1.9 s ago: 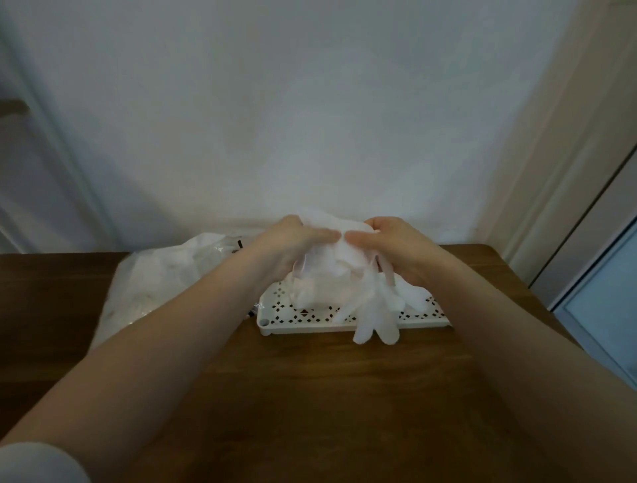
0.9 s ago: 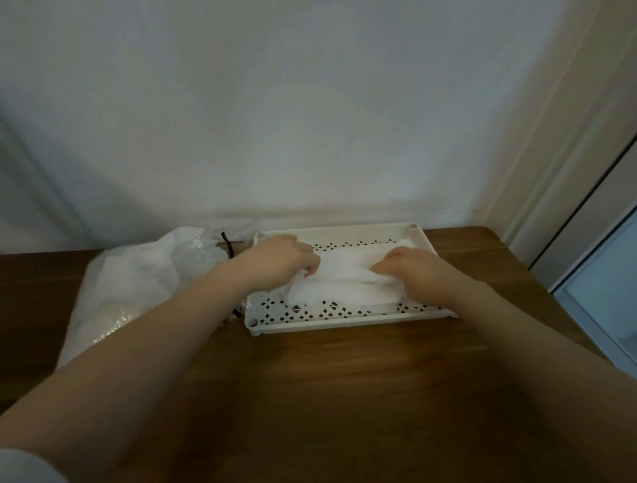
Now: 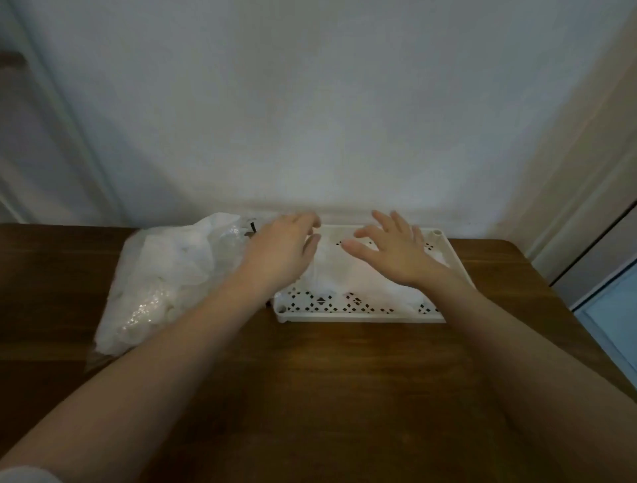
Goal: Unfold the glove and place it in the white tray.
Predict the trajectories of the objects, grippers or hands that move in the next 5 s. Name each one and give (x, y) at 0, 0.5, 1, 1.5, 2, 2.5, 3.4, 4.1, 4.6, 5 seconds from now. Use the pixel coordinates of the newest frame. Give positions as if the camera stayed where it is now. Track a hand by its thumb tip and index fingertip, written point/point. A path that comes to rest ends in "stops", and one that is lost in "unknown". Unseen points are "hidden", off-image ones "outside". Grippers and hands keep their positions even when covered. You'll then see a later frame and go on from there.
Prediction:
translucent white disposable glove: hidden (212, 256) (186, 220) (300, 264) (345, 247) (384, 251) (416, 237) (386, 268) (376, 269) (362, 283)
left hand: (322, 230)/(319, 215) (233, 257)/(210, 250) (237, 146)/(252, 166) (278, 188)/(276, 203) (281, 179)/(302, 190) (371, 238)/(380, 194) (381, 189)/(381, 203) (321, 265)/(332, 277) (324, 282)/(330, 285) (309, 227)/(319, 223)
right hand: (340, 239)/(350, 231) (256, 243)/(254, 244) (270, 192)/(258, 196) (314, 210)/(312, 218) (356, 202)/(354, 226) (390, 199)/(372, 205) (405, 240)/(407, 238) (395, 296)/(392, 289) (381, 291)/(395, 277) (362, 246)/(352, 232)

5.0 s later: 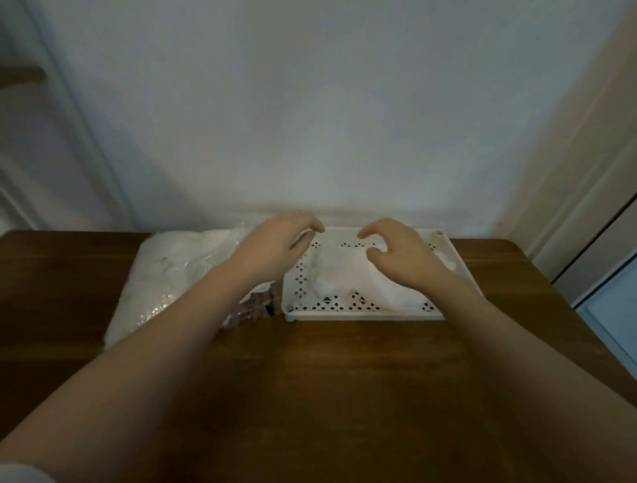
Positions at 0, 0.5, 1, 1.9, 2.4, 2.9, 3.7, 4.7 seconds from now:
translucent white disposable glove: hidden hidden (253, 245) (318, 264) (340, 275) (365, 268) (406, 196) (372, 273)
clear plastic bag of gloves: (179, 277) (179, 277) (169, 287) (191, 279) stops
left hand: (314, 228)/(324, 224) (245, 244)/(242, 224) (254, 270)/(248, 245) (320, 214)/(319, 234) (319, 245)/(313, 247) (345, 236)/(349, 229) (366, 192)/(373, 191) (340, 281)/(328, 277)
right hand: (366, 246)/(355, 233) (250, 295)/(255, 276) (293, 203)/(286, 210) (357, 205)/(361, 197) (389, 244)/(380, 247) (374, 249)/(371, 262) (445, 198)/(433, 201) (373, 302)/(397, 256)

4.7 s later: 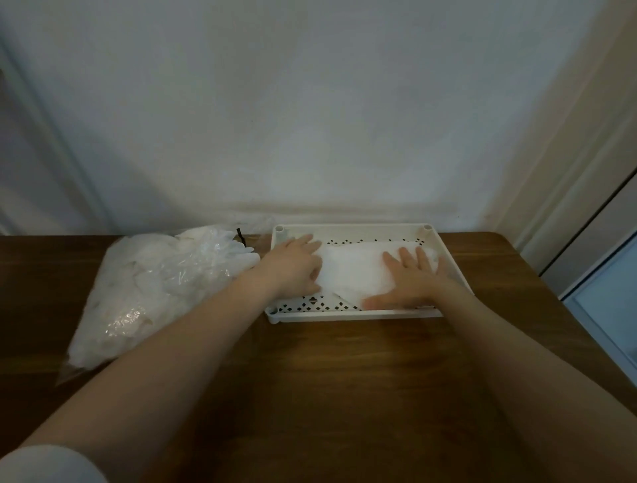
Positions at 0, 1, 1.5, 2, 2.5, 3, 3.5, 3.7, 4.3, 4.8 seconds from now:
translucent white disposable glove: (356, 272) (379, 283) (379, 283) (379, 283) (379, 283) (379, 283) hidden hidden hidden hidden
translucent white disposable glove: hidden (228, 246) (280, 253) (293, 290) (330, 277) (407, 195) (378, 262) (365, 270) (367, 270) (365, 283)
clear plastic bag of gloves: (159, 291) (134, 290) (149, 280) stops
left hand: (326, 280)/(314, 276) (225, 267)/(218, 272) (300, 251)/(304, 219) (300, 256)/(311, 216) (307, 232)/(303, 231) (362, 153)/(361, 169) (352, 249)/(357, 253) (319, 273)/(317, 277) (336, 284)/(307, 272) (241, 209)/(261, 198)
right hand: (360, 300)/(384, 252) (277, 205)/(279, 213) (315, 179)/(321, 189) (317, 233)/(314, 225) (353, 238)/(343, 253) (424, 182)/(418, 200) (389, 263)/(374, 258) (371, 261)/(368, 293) (367, 291)/(412, 250) (254, 268)/(241, 262)

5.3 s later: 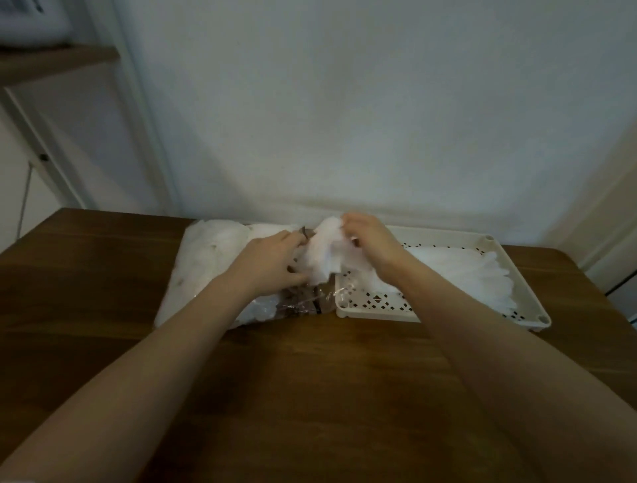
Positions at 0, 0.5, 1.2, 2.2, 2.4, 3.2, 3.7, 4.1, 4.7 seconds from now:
translucent white disposable glove: (330, 249) (326, 240) (348, 220) (571, 314) (574, 278) (528, 245) (560, 187) (485, 272) (452, 272)
left hand: (313, 272)/(307, 239) (301, 228)/(303, 230) (308, 253)/(290, 226) (412, 161)/(406, 185) (404, 182)/(398, 201) (412, 200)/(418, 202) (423, 204)/(431, 197) (373, 256)/(382, 263) (397, 284)/(359, 270)
right hand: (337, 226)/(331, 239) (326, 233)/(315, 236) (368, 207)/(357, 200) (450, 192)/(401, 209) (449, 199)/(441, 199) (481, 241)/(476, 243) (539, 181)/(533, 187) (462, 284)/(450, 297) (433, 306)/(451, 260)

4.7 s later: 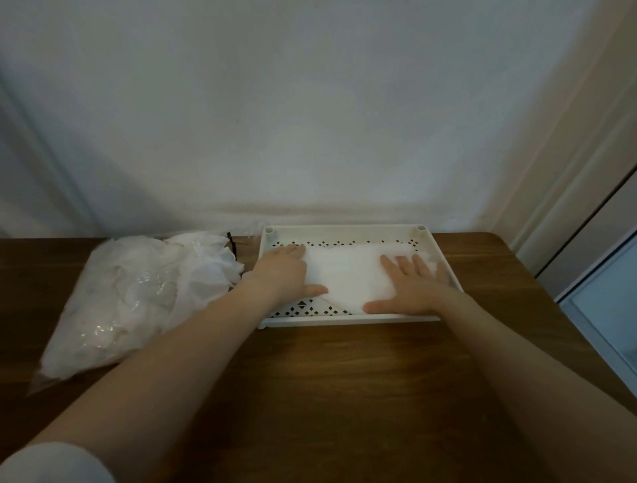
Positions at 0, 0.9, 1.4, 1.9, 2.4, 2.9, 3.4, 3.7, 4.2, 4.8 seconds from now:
translucent white disposable glove: (350, 274) (297, 314) (297, 314) (297, 314) (297, 314) (297, 314) (297, 314) hidden hidden hidden
translucent white disposable glove: hidden (218, 303) (262, 246) (264, 290) (313, 277) (365, 255) (381, 197) (357, 270) (354, 276) (321, 291)
left hand: (326, 286)/(292, 274) (228, 225)/(236, 225) (239, 217)/(247, 227) (271, 264)/(279, 243) (277, 223)/(288, 224) (320, 178)/(321, 193) (334, 190)/(338, 196) (313, 260)/(320, 257) (330, 260)/(312, 285) (316, 284)/(301, 253)
right hand: (363, 306)/(385, 255) (228, 259)/(231, 277) (308, 221)/(310, 223) (280, 260)/(270, 257) (354, 241)/(350, 250) (387, 250)/(379, 250) (429, 195)/(421, 195) (389, 278)/(389, 279) (376, 233)/(388, 239) (346, 275)/(376, 249)

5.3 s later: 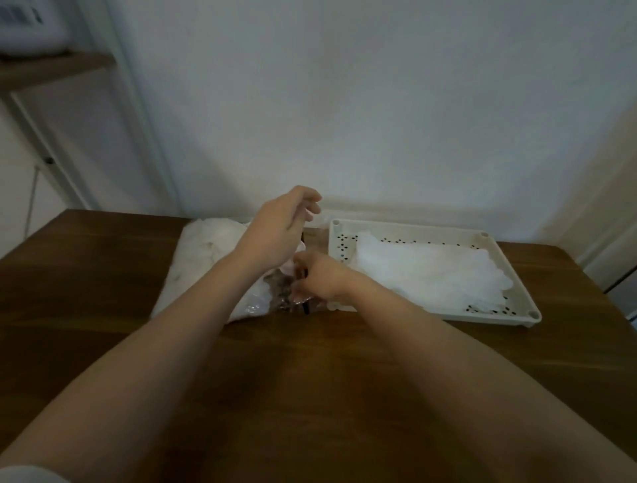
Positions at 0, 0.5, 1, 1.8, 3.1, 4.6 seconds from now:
translucent white disposable glove: hidden hidden (307, 246) (372, 234) (446, 272) (422, 271)
clear plastic bag of gloves: (214, 264) (208, 273) (201, 279) stops
left hand: (300, 203)/(317, 194) (280, 227)/(293, 225) (309, 263)/(304, 234) (400, 210)/(384, 224) (409, 246)/(408, 240) (412, 295)/(389, 252)
right hand: (293, 289)/(287, 259) (274, 294)/(275, 295) (339, 199)/(328, 203) (401, 185)/(413, 189) (416, 231)/(437, 246) (416, 302)/(417, 256)

